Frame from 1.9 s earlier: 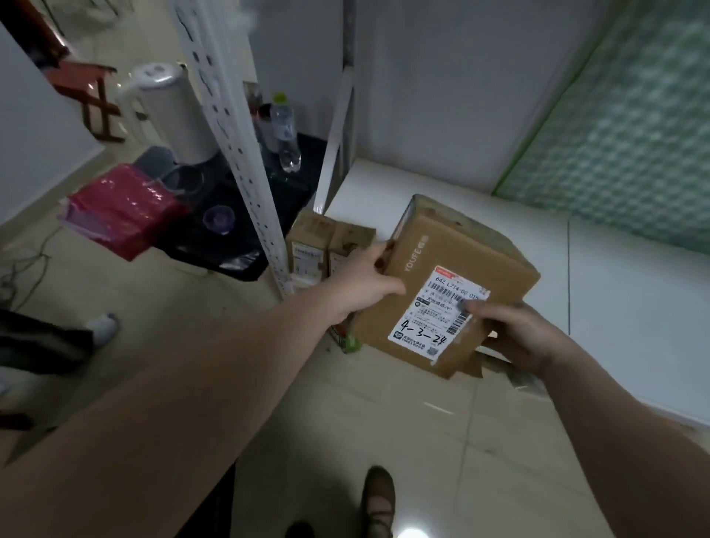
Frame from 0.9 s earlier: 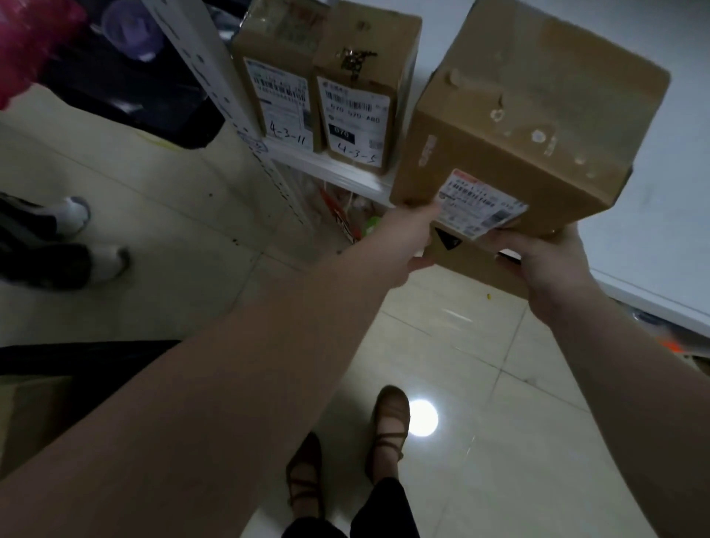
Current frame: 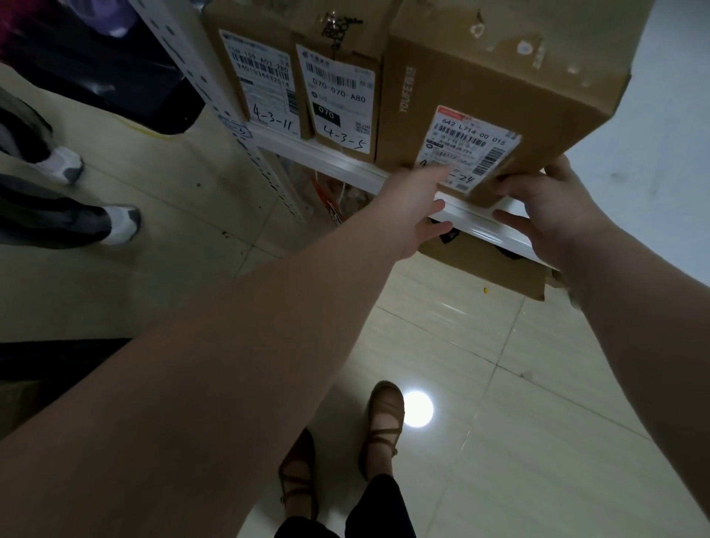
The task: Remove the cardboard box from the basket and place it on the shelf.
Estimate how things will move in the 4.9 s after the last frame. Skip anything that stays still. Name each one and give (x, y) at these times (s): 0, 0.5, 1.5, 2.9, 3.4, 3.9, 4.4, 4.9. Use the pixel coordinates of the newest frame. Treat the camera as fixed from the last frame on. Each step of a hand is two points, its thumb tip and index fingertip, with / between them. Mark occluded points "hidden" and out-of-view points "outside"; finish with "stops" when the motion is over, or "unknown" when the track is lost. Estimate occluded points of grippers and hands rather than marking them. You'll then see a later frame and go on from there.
wide cardboard box marked 4-3-24: (499, 94) (473, 103) stops
left hand: (450, 170)/(440, 174) (368, 221)/(374, 226) outside outside unknown
right hand: (496, 194)/(511, 145) (442, 246)/(447, 230) outside outside unknown

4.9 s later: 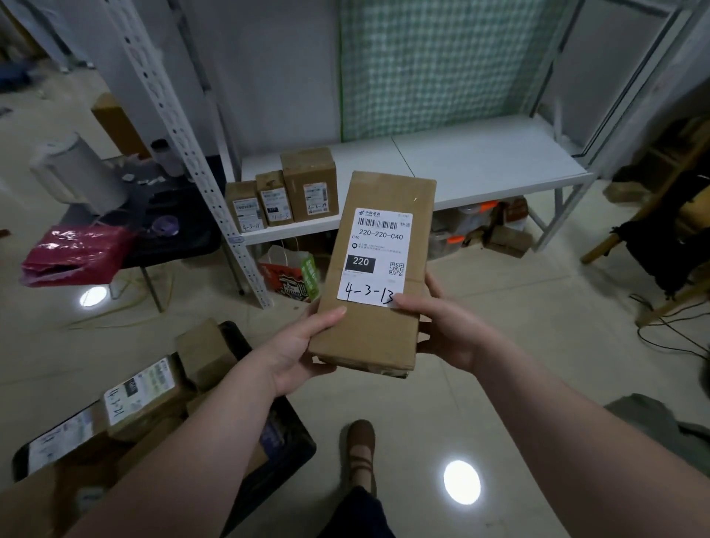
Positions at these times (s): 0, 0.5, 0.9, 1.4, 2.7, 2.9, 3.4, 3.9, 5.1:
long cardboard box marked 4-3-13: (377, 272) (384, 165) (400, 141) (388, 146) (360, 173) (358, 173) (358, 172) stops
left hand: (347, 314)/(348, 301) (366, 205)/(354, 199) (374, 186)/(364, 183) (379, 197)/(371, 200) (365, 224)/(358, 207) (364, 223)/(356, 205) (363, 221)/(355, 203) (344, 230)/(342, 231) outside
right hand: (392, 307)/(398, 269) (398, 178)/(399, 173) (402, 160)/(411, 157) (388, 172)/(398, 157) (365, 197)/(367, 183) (364, 198)/(364, 183) (362, 197)/(362, 185) (371, 210)/(371, 211) (224, 450)/(220, 447)

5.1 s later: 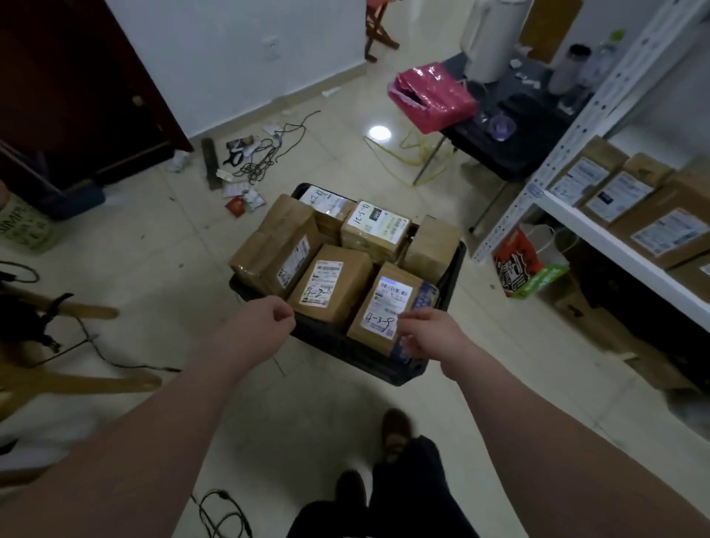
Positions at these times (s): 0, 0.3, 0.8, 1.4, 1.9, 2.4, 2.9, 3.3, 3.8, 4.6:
large square cardboard box marked 4-2-19: (277, 246) (277, 246) (277, 246) (258, 214) (324, 200) (505, 218) hidden hidden hidden hidden
left hand: (293, 313)/(296, 313) (274, 284)/(268, 273) (268, 262)/(249, 235) (232, 215)/(226, 205) (226, 194)/(255, 198) (394, 210)/(423, 178) unknown
right hand: (398, 327)/(396, 320) (394, 286)/(392, 289) (324, 244)/(324, 238) (298, 272)/(297, 273) (330, 230)/(342, 240) (513, 282)/(511, 284) unknown

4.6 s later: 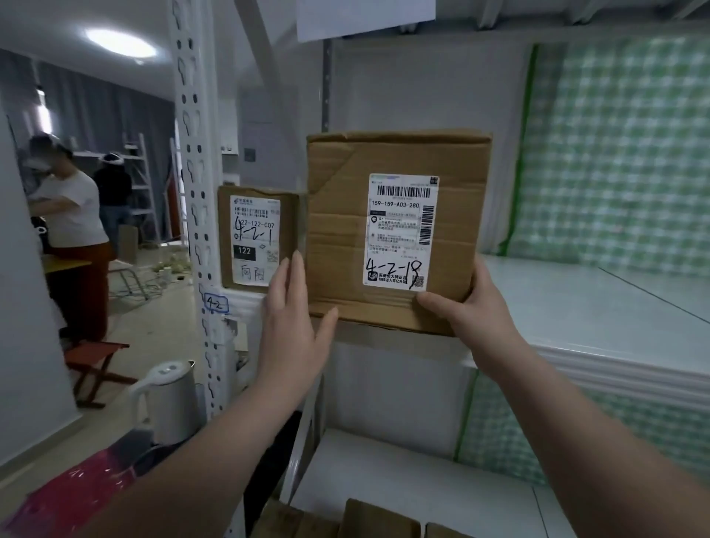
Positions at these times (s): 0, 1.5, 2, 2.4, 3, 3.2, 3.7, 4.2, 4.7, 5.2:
large square cardboard box marked 4-2-19: (396, 231) (367, 221) (364, 221) (355, 221) (293, 326) stops
left hand: (335, 304)/(297, 251) (278, 281)/(266, 268) (282, 280)/(270, 267) (318, 311)/(319, 297) (285, 456)/(300, 442) outside unknown
right hand: (413, 296)/(443, 248) (420, 272)/(423, 261) (423, 277)/(424, 261) (429, 278)/(440, 263) (355, 454)/(349, 455) outside outside unknown

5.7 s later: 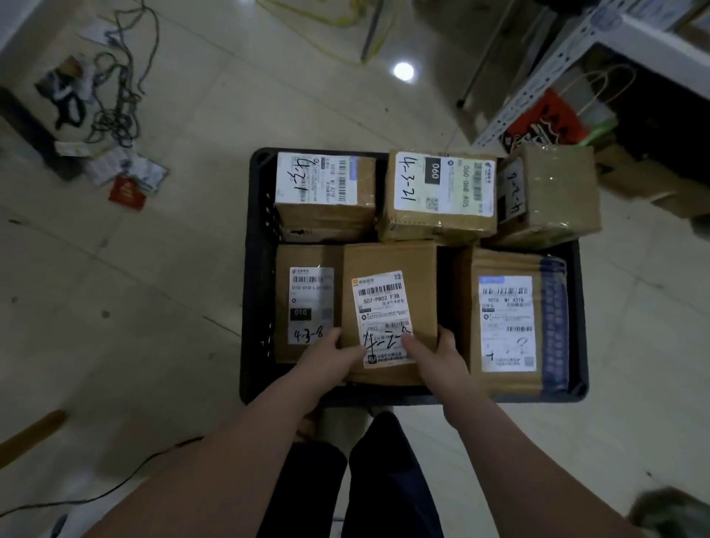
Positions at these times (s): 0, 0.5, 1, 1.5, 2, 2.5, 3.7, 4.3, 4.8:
cardboard box with orange-logo label marked 4-2-8: (389, 311) (387, 322) (447, 433) hidden hidden hidden hidden hidden hidden
left hand: (368, 344)/(359, 331) (347, 340)/(335, 327) (390, 447)/(370, 395) unknown
right hand: (403, 331)/(428, 322) (432, 341)/(421, 335) (531, 462)/(477, 399) unknown

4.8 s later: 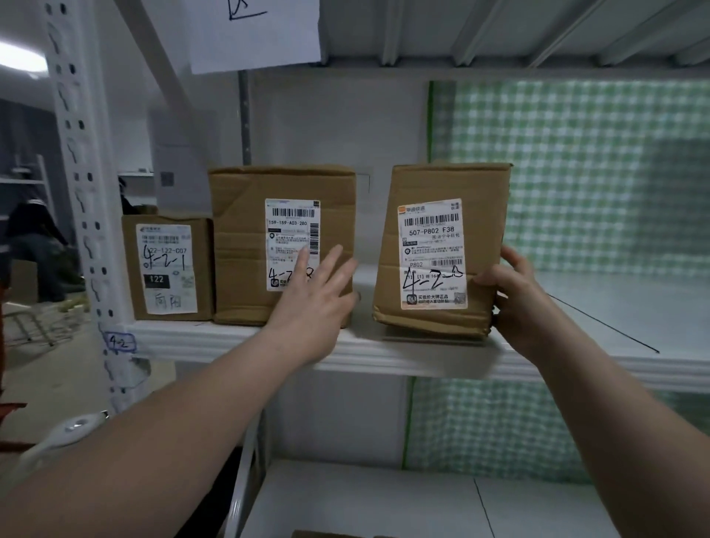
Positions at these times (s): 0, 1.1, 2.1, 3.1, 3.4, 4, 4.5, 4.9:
cardboard box with orange-logo label marked 4-2-8: (440, 251) (421, 257) (405, 252) (392, 304) hidden hidden hidden hidden
left hand: (334, 307)/(360, 284) (409, 390)/(416, 337) (410, 386)/(408, 328) outside outside unknown
right hand: (476, 284)/(482, 246) (473, 247)/(456, 246) (453, 248)/(417, 256) outside outside unknown

